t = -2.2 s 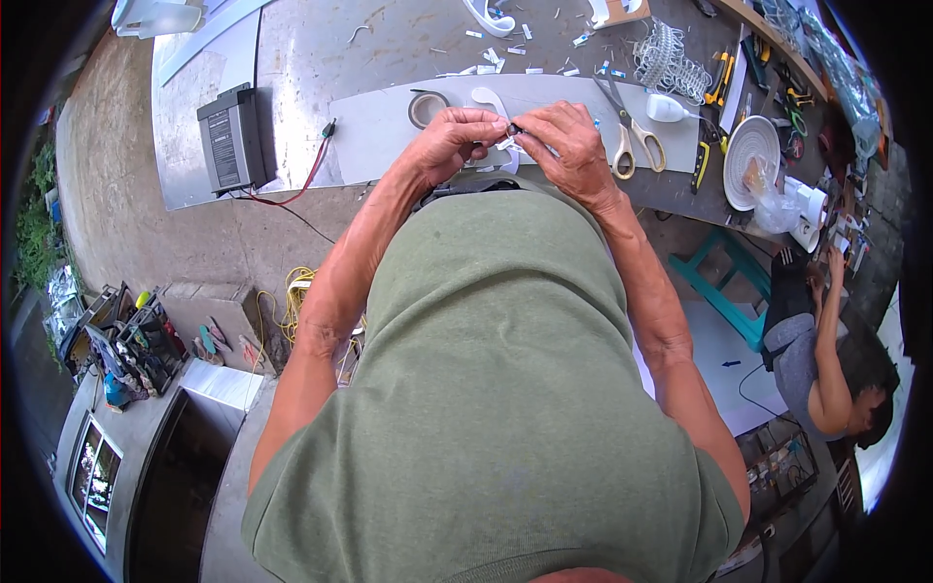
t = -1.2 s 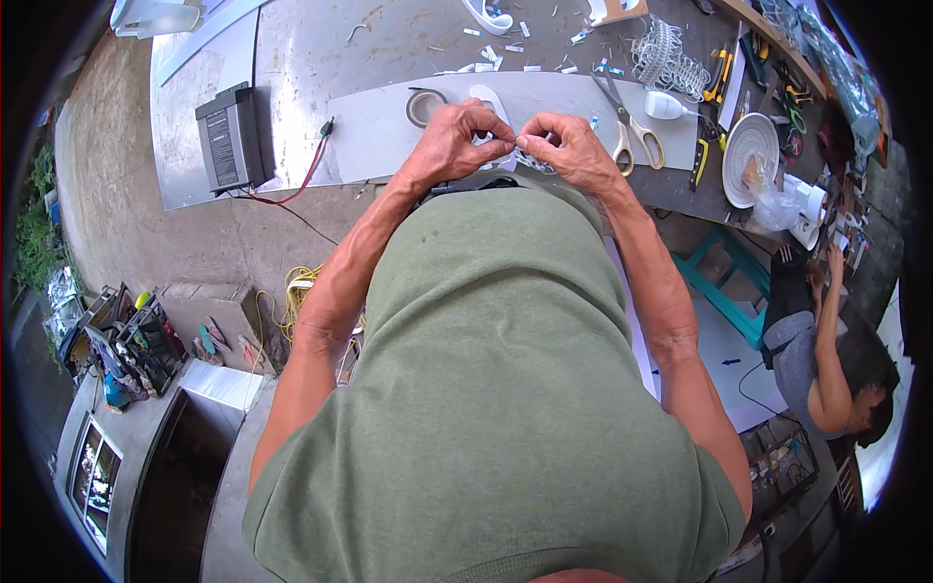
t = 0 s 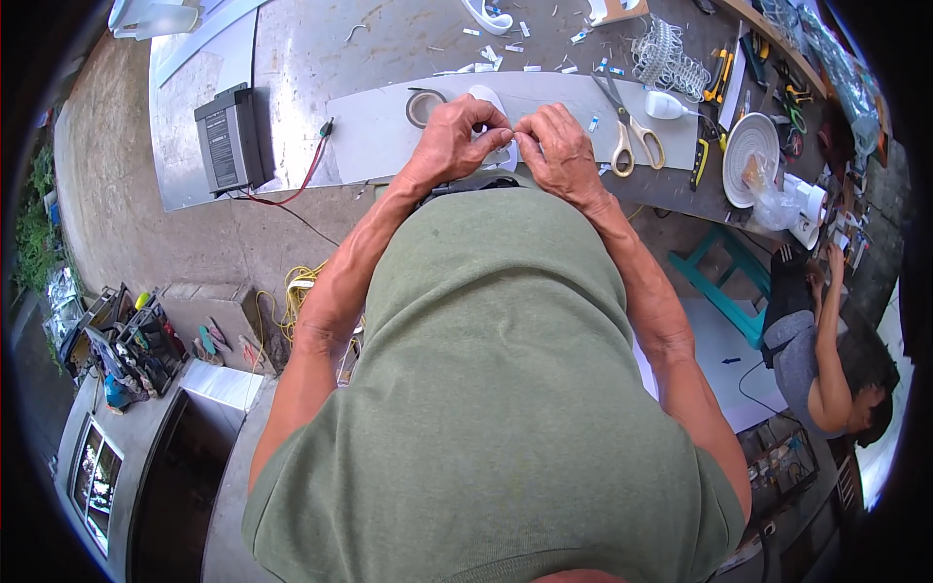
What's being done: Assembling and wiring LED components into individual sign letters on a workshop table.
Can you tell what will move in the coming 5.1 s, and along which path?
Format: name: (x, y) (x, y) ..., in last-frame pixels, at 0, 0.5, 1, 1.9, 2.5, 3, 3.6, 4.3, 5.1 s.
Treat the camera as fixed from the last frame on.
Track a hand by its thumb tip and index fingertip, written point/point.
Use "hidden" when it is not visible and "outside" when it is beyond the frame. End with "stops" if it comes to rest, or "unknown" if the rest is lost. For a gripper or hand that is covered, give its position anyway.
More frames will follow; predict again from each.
string of white LED modules: (507, 152) (516, 152) (506, 143) (478, 129) (478, 129) (488, 122) (506, 122) (508, 121) (512, 95)
left hand: (511, 136)/(502, 130) (515, 136)/(510, 131) (496, 128)/(502, 131) outside outside (370, 254)/(370, 205) (458, 144)/(458, 121) (418, 152)/(432, 137) (390, 137)/(402, 124)
right hand: (520, 136)/(524, 132) (522, 133)/(533, 130) (523, 135)/(526, 124) (565, 134)/(557, 130) (549, 144)/(558, 126) (540, 104)/(563, 105) (596, 65)/(591, 65) (640, 67)/(635, 66) (599, 92)/(595, 85)

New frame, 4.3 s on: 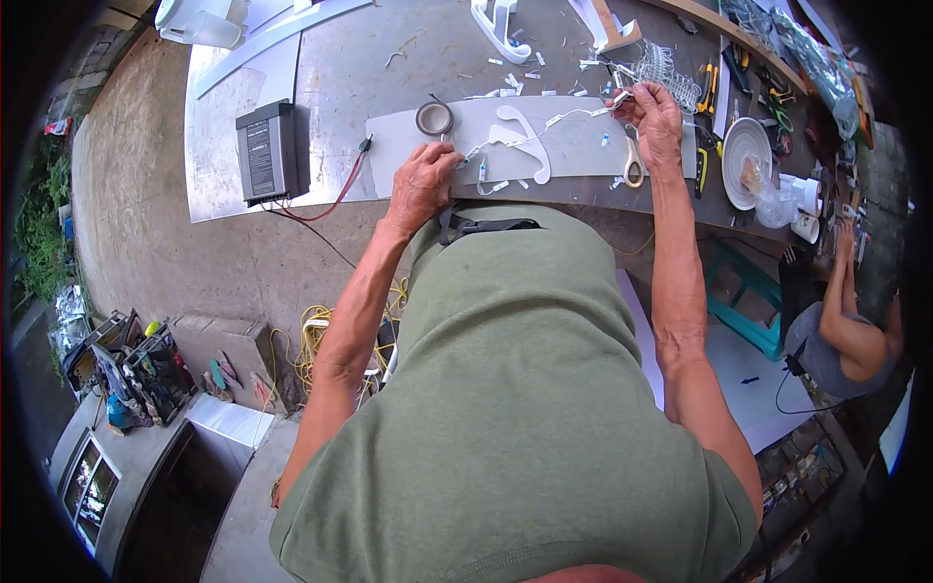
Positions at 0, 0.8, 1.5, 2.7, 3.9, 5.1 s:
string of white LED modules: (532, 136) (535, 112) (562, 97) (530, 101) (525, 117) (524, 122)
left hand: (447, 172)/(460, 158) (425, 154)/(436, 142) (561, 105)/(551, 88) (519, 105)/(520, 107) (497, 127)/(496, 123) (501, 137)/(499, 125)
right hand: (638, 85)/(634, 85) (606, 112)/(601, 106) (569, 116)/(562, 115) (570, 88)/(564, 105) (549, 135)/(545, 138) (538, 70)/(537, 61)

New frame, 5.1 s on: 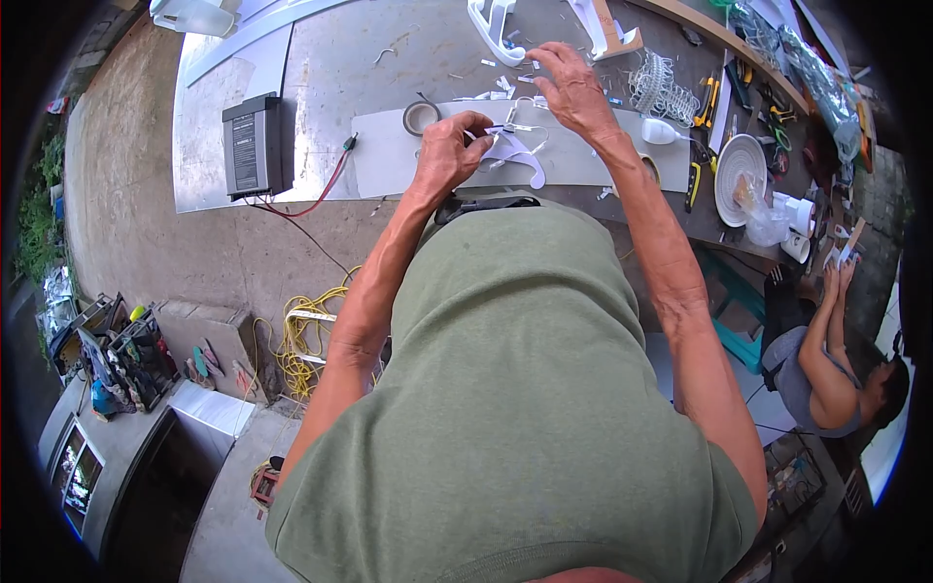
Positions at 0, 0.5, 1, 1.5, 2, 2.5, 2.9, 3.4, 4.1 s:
string of white LED modules: (513, 127) (517, 130) (518, 142) (510, 149) (516, 163) (511, 148) (516, 143) (519, 151) (517, 151)
left hand: (489, 140)/(488, 127) (498, 150)/(497, 124) (506, 170)/(503, 157) (499, 181)/(500, 167) (489, 180)/(486, 172) (482, 158)/(481, 154) (501, 136)/(497, 129) (525, 143)/(518, 144) (509, 159)/(508, 158)
right hand: (531, 73)/(531, 64) (534, 135)/(534, 131) (534, 145)/(526, 146) (521, 145)/(522, 159) (540, 130)/(536, 135) (523, 148)/(518, 137) (533, 154)/(523, 147) (526, 159)/(527, 153) (534, 129)/(522, 137)

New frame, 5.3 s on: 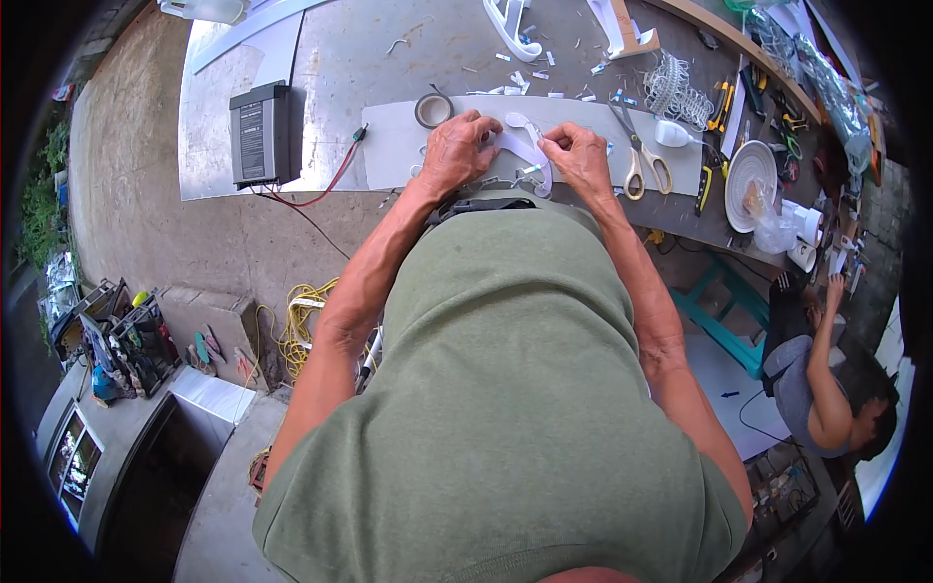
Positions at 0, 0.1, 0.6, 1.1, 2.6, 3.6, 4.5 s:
string of white LED modules: (531, 163) (531, 164) (532, 160) (532, 160) (529, 186) (558, 183) (558, 183)
left hand: (495, 152)/(500, 132) (495, 152)/(500, 132) (496, 149)/(501, 128) (495, 151)/(500, 130) (444, 170)/(456, 150) (461, 177)/(468, 157) (528, 145)/(535, 124)
right hand: (542, 143)/(547, 141) (542, 141)/(548, 139) (542, 133)/(543, 129) (536, 134)/(541, 131) (616, 117)/(616, 117) (707, 282)/(680, 264) (613, 191)/(601, 173)

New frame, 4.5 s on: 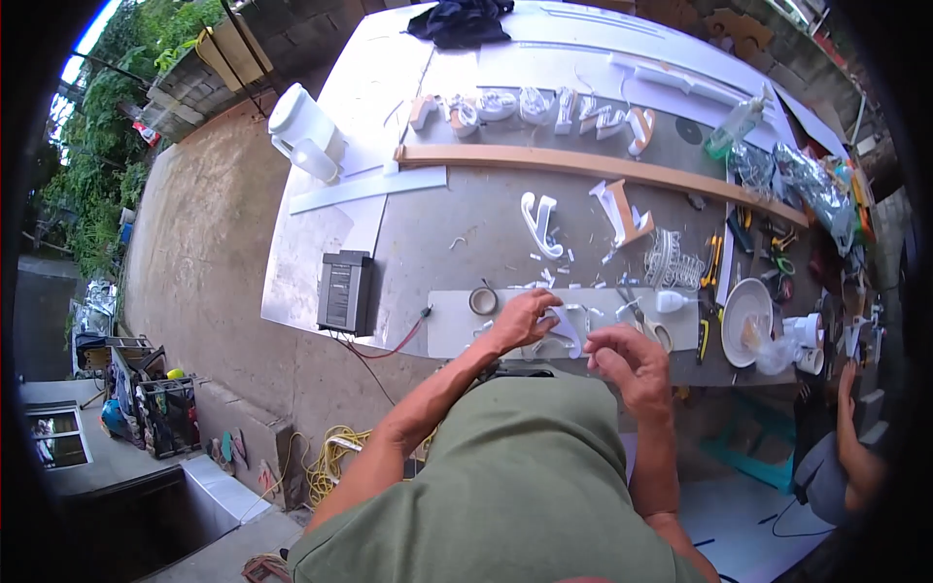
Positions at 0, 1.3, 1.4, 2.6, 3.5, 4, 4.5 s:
left hand: (554, 323)/(559, 306) (563, 328)/(581, 307) (562, 330)/(579, 310) (552, 311)/(553, 307) (546, 309)/(553, 303) (549, 317)/(561, 308) (552, 311)/(561, 309)
right hand: (602, 356)/(594, 344) (596, 284)/(593, 293) (596, 285)/(592, 292) (589, 310)/(582, 301) (587, 309)/(580, 302) (582, 300)/(574, 295) (577, 317)/(571, 306)

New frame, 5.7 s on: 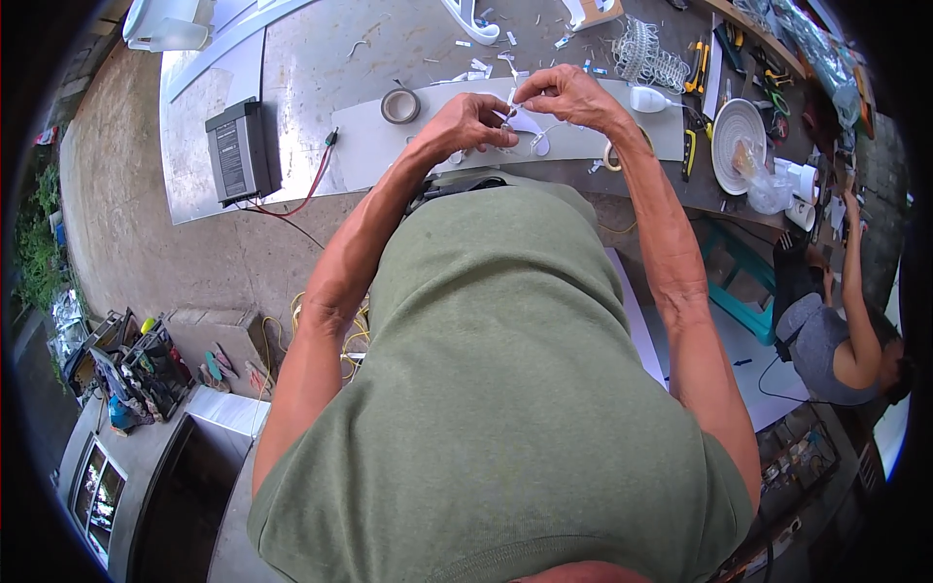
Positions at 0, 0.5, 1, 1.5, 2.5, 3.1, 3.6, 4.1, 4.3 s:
string of white LED modules: (515, 114) (512, 118) (518, 118) (522, 126) (523, 139) (538, 144) (534, 147) (530, 139) (532, 139)
left hand: (515, 138)/(514, 125) (510, 99)/(509, 106) (505, 108)/(504, 103) (514, 111)/(511, 104) (486, 116)/(480, 96) (494, 106)/(491, 89) (485, 138)/(496, 111) (474, 117)/(474, 106) (474, 153)/(478, 129)
right hand: (528, 106)/(519, 100) (535, 110)/(522, 109) (547, 111)/(537, 103) (528, 113)/(533, 100) (531, 96)/(526, 98) (527, 105)/(526, 113) (526, 103)/(524, 111) (531, 88)/(529, 98) (532, 89)/(530, 99)

